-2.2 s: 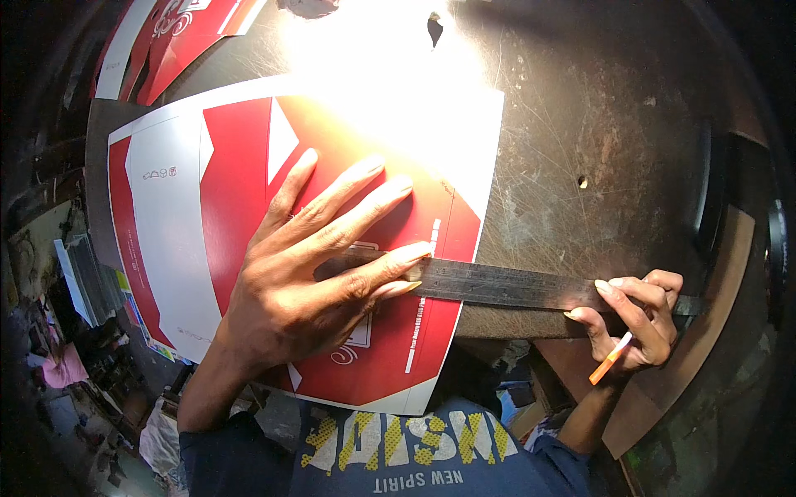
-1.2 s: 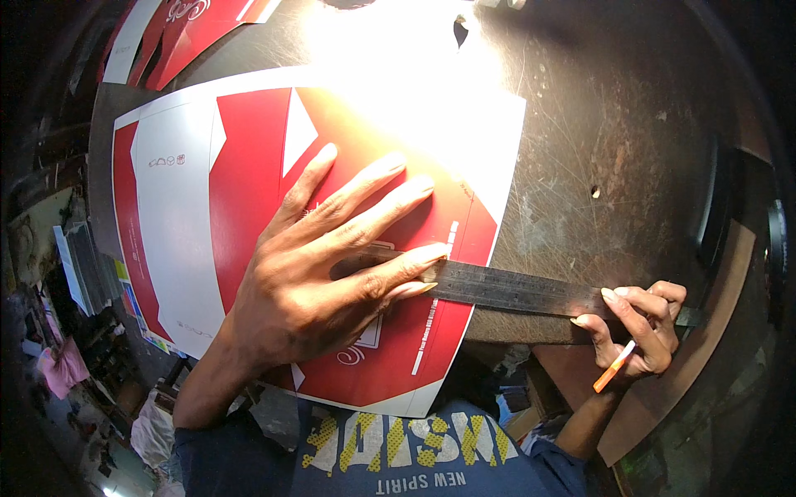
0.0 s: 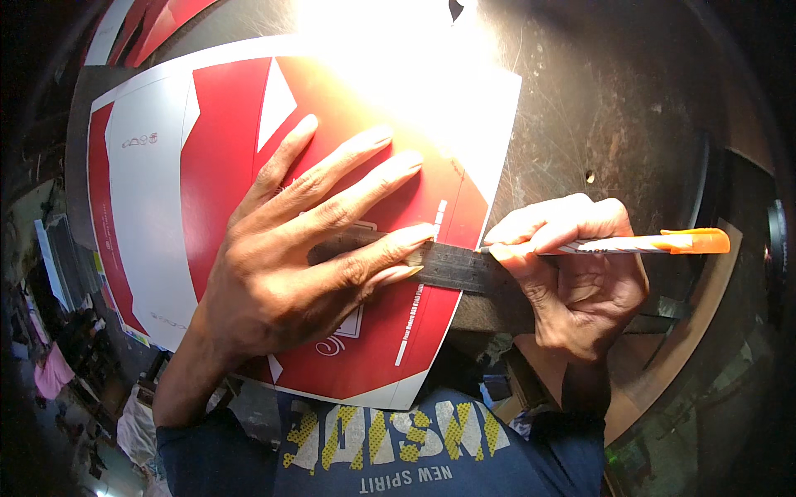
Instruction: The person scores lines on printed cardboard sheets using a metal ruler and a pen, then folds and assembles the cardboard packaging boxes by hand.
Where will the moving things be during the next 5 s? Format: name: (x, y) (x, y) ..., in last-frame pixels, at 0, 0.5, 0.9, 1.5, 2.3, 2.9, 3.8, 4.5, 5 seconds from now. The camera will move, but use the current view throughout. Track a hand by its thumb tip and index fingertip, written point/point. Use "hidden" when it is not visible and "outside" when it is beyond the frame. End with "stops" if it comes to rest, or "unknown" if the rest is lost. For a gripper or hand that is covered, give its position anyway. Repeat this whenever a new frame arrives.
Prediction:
large red and white printed cardboard sheet: (296, 217) (296, 217) (296, 217) (296, 217) (296, 217) (296, 217) (279, 150) (285, 151) (294, 158)
graduated steel ruler: (498, 275) (498, 275) (498, 275) (498, 275) (498, 275) (498, 275) (503, 235) (518, 278) (519, 277)
white pen with orange cap: (609, 245) (612, 256) (610, 257) (613, 263) (607, 248) (610, 246) (639, 307) (629, 352) (628, 357)
left hand: (380, 274)/(412, 234) (380, 279)/(412, 237) (380, 280)/(411, 239) (383, 278)/(418, 240) (386, 276)/(415, 236) (383, 275)/(415, 238) (296, 145)/(278, 44) (388, 275)/(428, 248) (392, 270)/(421, 243)
right hand: (499, 251)/(541, 236) (494, 262)/(534, 243) (491, 262)/(530, 244) (491, 263)/(528, 244) (488, 256)/(526, 241) (491, 251)/(527, 238) (611, 279)/(637, 272) (597, 305)/(624, 280) (607, 304)/(625, 285)

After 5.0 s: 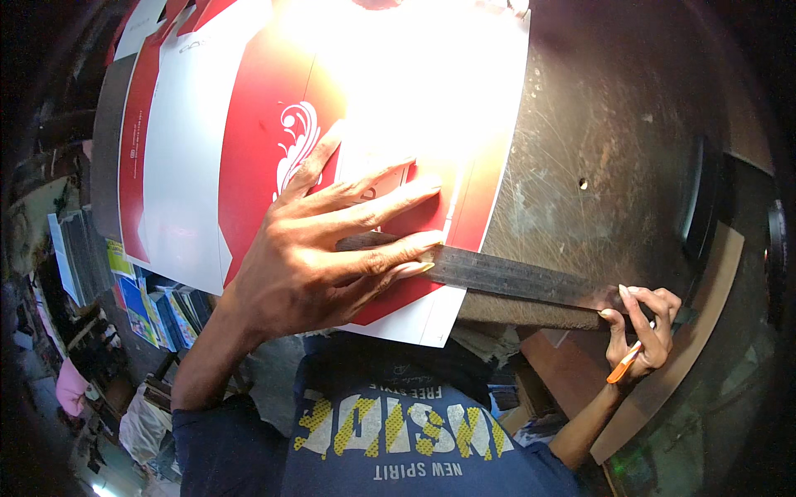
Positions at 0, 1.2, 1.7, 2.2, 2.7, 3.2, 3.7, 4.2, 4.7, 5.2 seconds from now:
large red and white printed cardboard sheet: (311, 162) (311, 162) (311, 162) (311, 162) (311, 162) (316, 191) (309, 239) (303, 248) (301, 247) (327, 249)
graduated steel ruler: (522, 280) (503, 277) (503, 277) (503, 277) (503, 277) (596, 194) (584, 156) stops
white pen with orange cap: (629, 358) (601, 245) (597, 236) (602, 248) (684, 296) (650, 309) (691, 327) (684, 320) (721, 308) (568, 370)
long black metal strip: hidden hidden hidden hidden hidden hidden (700, 256) (727, 189) hidden (508, 205)
right hand: (608, 307)/(625, 288) (514, 264)/(535, 248) (504, 255)/(543, 222) (506, 250)/(543, 238) (697, 292)/(670, 274) (632, 285)/(654, 287) (691, 306)/(682, 313) (689, 291)/(701, 267) (730, 269)/(725, 245) (544, 353)/(575, 316)

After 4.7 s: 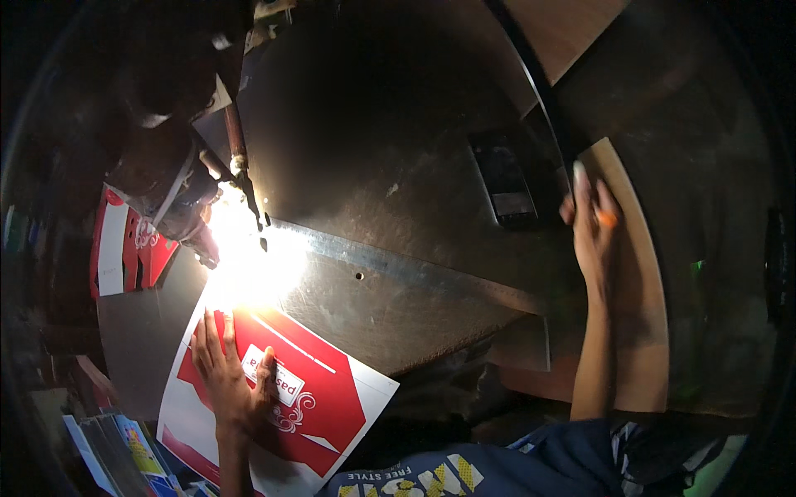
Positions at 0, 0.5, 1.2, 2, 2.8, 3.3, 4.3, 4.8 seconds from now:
white pen with orange cap: (603, 216) (462, 386) (398, 400) (395, 412) (395, 409) (399, 408) (394, 408) (417, 358)
long black metal strip: (537, 81) (353, 313) (301, 341) (290, 341) stops
left hand: (265, 354)/(224, 316) (278, 350)/(227, 315) (306, 349)/(229, 307) (313, 355)/(226, 310) (321, 362)/(228, 308) (324, 362)/(228, 311) (322, 362)/(226, 304) (328, 367)/(229, 310)
right hand: (573, 186)/(567, 173) (442, 386)/(433, 349) (393, 394)/(375, 359) (382, 393)/(373, 364) (389, 391)/(374, 369) (390, 393)/(376, 370) (386, 391)/(375, 367) (397, 361)/(397, 336)

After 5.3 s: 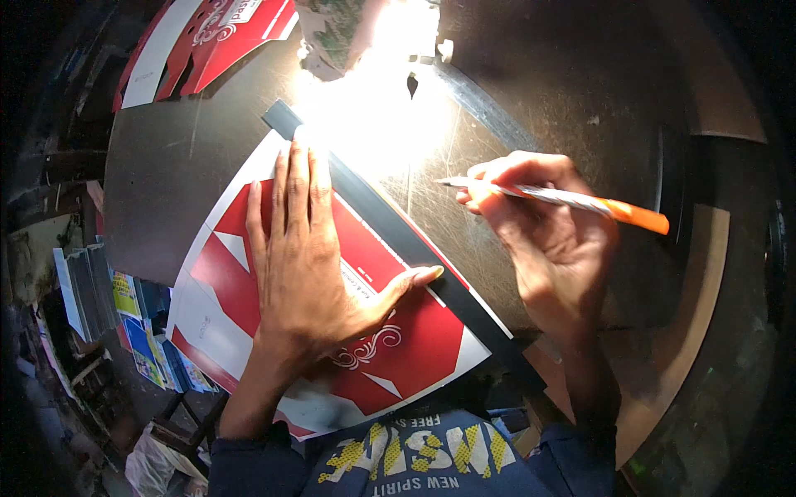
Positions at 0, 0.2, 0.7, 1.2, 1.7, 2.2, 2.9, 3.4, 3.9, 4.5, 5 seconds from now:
large red and white printed cardboard sheet: (323, 288) (323, 288) (323, 288) (323, 288) (323, 288) (323, 288) (309, 228) (330, 220) (369, 208) (388, 206) (388, 206)
graduated steel ruler: (516, 137) (516, 137) (516, 137) (516, 137) (516, 137) (516, 137) (516, 137) (516, 137) (586, 139) (583, 109) (579, 99)
white pen with orange cap: (557, 198) (506, 163) (483, 150) (514, 203) (577, 306) (430, 102) (637, 377) (644, 236) (643, 259) (656, 239) (630, 231)
long black metal strip: (417, 252) (417, 252) (417, 252) (417, 252) (417, 252) (417, 252) (607, 221) (603, 107) hidden hidden hidden
left hand: (418, 276)/(314, 149) (435, 274)/(326, 152) (434, 280)/(325, 158) (432, 279)/(326, 157) (416, 272)/(320, 145) (441, 275)/(331, 161) (488, 292)/(457, 173) (357, 386)/(335, 343) (313, 331)/(296, 295) (239, 322)/(299, 323) (265, 324)/(312, 318)
right hand: (486, 196)/(498, 180) (430, 177)/(431, 163) (412, 169)/(405, 153) (436, 211)/(441, 205) (500, 303)/(509, 303) (385, 157)/(385, 135) (616, 346)/(630, 330) (625, 232)/(647, 209) (626, 242)/(635, 250) (639, 227)/(652, 226) (631, 230)/(642, 221)

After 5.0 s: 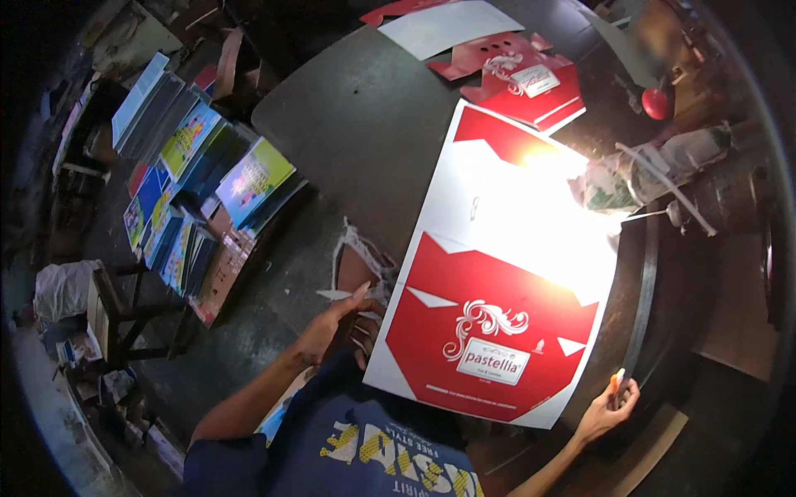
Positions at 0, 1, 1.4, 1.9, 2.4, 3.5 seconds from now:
graduated steel ruler: (648, 286) (651, 302) (650, 314) (644, 314) (647, 304) (540, 377)
white pen with orange cap: (618, 381) (607, 391) (603, 391) (608, 386) (598, 401) (605, 452)
die-cut red and white box blank: (488, 56) (492, 48) (535, 44) (451, 250) (463, 245) (481, 261)
left hand: (354, 286)/(382, 308) (484, 110)/(526, 72) (434, 61)/(486, 46) (336, 360)/(371, 360) (370, 269)/(364, 203) (475, 301)/(496, 241)
right hand: (620, 381)/(629, 379) (614, 378)/(624, 378) (609, 379)/(626, 380) (609, 379)/(622, 380) (611, 380)/(617, 384) (589, 426)/(609, 428)

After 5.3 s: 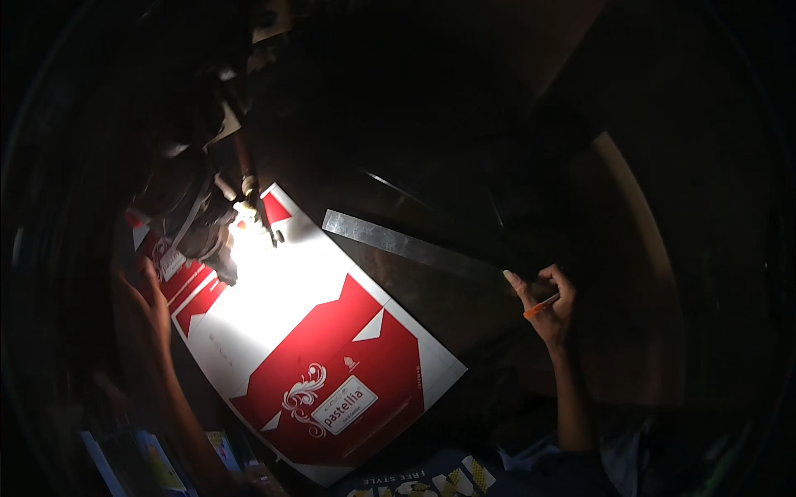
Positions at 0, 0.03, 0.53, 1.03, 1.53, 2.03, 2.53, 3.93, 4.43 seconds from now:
large red and white printed cardboard sheet: (311, 335) (311, 335) (313, 362) (305, 373) (307, 365) stops
graduated steel ruler: (429, 253) (431, 250) (436, 207) (429, 330) (407, 341) (394, 349) (384, 355) stops
white pen with orange cap: (541, 306) (540, 305) (580, 282) (532, 297) (516, 340) (503, 340) (496, 340) stops
left hand: (158, 271)/(135, 263) (173, 280)/(145, 266) (313, 386)/(269, 320) (307, 374)/(259, 320) (314, 383)/(315, 363) (310, 392)/(308, 370) (310, 395)/(309, 374) (304, 392)/(304, 368) (303, 393)/(304, 370)
right hand: (513, 279)/(533, 284) (513, 278)/(532, 284) (543, 259)/(557, 260) (484, 296)/(509, 282) (465, 327)/(466, 301) (455, 333)/(456, 305) (452, 338)/(456, 306) stops

